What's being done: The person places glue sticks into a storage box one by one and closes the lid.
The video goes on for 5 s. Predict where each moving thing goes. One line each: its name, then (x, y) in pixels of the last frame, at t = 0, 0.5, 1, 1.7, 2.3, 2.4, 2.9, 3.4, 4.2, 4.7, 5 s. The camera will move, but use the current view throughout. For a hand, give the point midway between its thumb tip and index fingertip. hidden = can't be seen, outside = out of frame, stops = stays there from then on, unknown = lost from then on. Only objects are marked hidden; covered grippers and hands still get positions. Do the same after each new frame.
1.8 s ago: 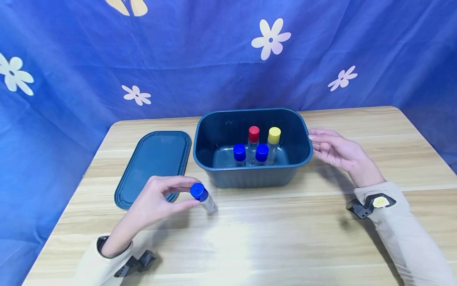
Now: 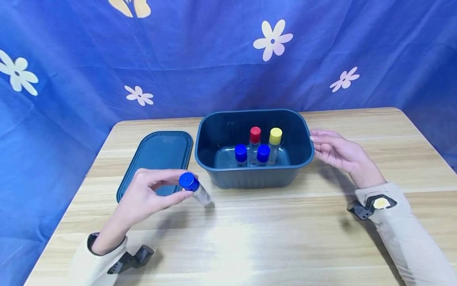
clear glue stick with blue cap: (196, 189) (192, 176) (195, 162) (197, 152) (207, 135) (208, 134) (213, 133) (223, 138) (231, 141) (231, 145) (232, 146)
left hand: (179, 187) (174, 173) (178, 157) (181, 144) (192, 126) (192, 126) (198, 125) (211, 130) (220, 133) (220, 139) (221, 142)

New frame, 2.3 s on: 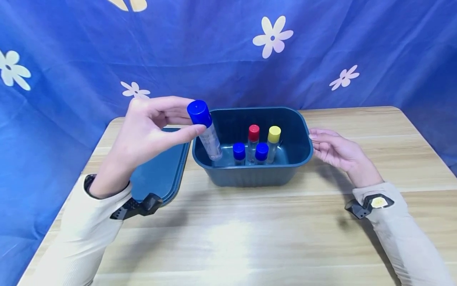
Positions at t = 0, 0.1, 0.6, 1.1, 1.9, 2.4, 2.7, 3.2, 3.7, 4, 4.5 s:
clear glue stick with blue cap: (205, 131) (206, 131) (211, 130) (221, 135) (230, 138) (230, 142) stops
left hand: (190, 123) (191, 122) (197, 121) (209, 127) (219, 130) (219, 136) (220, 139) (222, 139) (223, 136) (224, 133) (215, 124)

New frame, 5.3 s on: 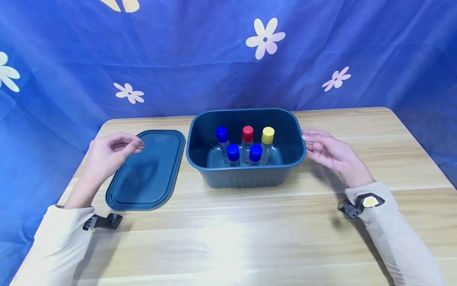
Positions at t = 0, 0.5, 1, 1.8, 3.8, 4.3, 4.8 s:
dark teal storage box lid: (146, 168) (146, 168) (146, 168) (146, 168) hidden (143, 164) (134, 145)
left hand: (129, 142) (117, 153) (109, 165) (99, 179) unknown

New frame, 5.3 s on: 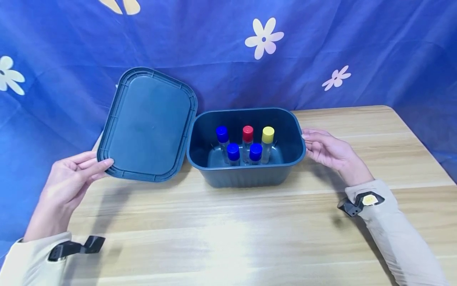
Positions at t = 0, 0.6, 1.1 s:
dark teal storage box lid: (152, 130) (174, 113) (203, 98)
right hand: (290, 135) (292, 135) (297, 113)

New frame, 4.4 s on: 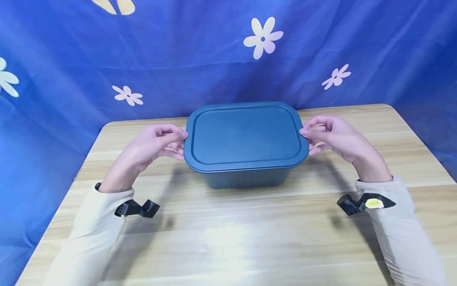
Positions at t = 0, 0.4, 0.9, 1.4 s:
left hand: (175, 138) (175, 140) (190, 121) (202, 122)
right hand: (289, 133) (288, 134) (275, 115) (258, 122)

